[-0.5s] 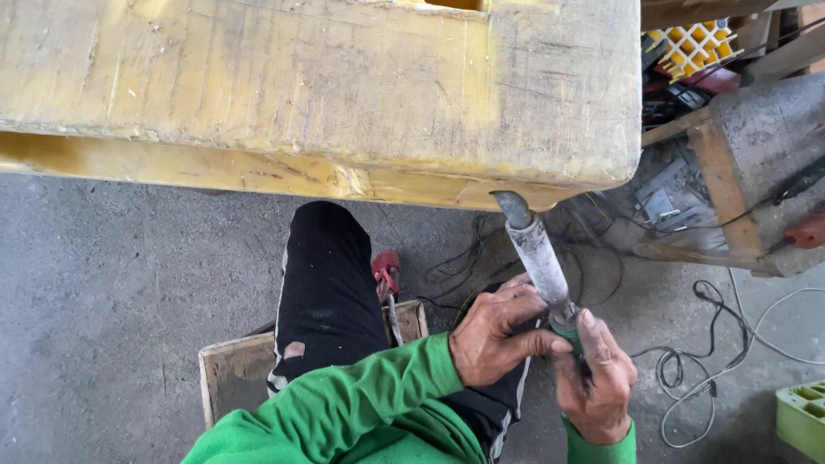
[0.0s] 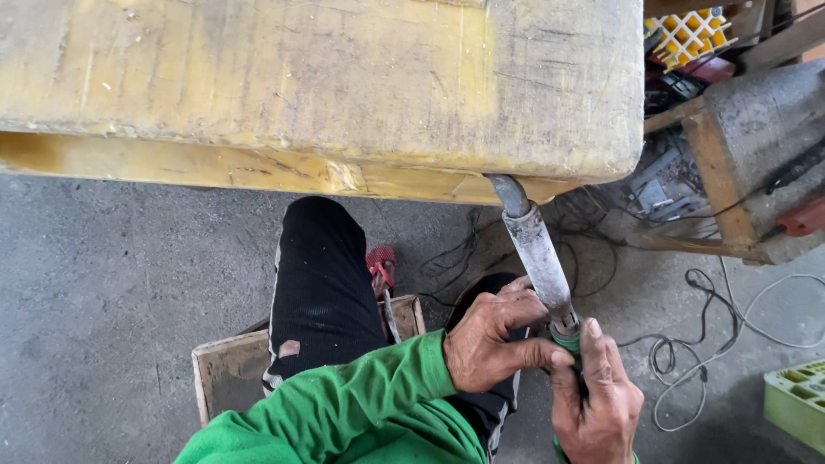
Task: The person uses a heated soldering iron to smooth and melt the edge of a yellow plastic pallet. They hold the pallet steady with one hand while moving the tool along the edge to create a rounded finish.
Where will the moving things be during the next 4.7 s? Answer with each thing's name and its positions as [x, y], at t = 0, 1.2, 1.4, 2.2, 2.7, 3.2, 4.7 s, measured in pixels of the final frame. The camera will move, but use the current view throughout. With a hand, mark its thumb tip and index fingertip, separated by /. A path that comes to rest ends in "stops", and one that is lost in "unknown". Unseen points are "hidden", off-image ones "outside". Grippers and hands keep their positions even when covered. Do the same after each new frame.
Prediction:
soldering iron with green handle: [552, 286] [602, 304] [603, 304] [564, 289] [471, 310] [454, 292] [436, 324]
left hand: [561, 367]/[554, 333] [606, 389]/[593, 369] [606, 387]/[594, 366] [580, 374]/[566, 349] [478, 380]/[492, 357] [447, 362]/[470, 345] [416, 398]/[453, 407]
right hand: [559, 357]/[592, 319] [600, 382]/[638, 346] [602, 380]/[639, 346] [580, 366]/[609, 325] [488, 388]/[507, 341] [463, 375]/[486, 332] outside/[489, 436]

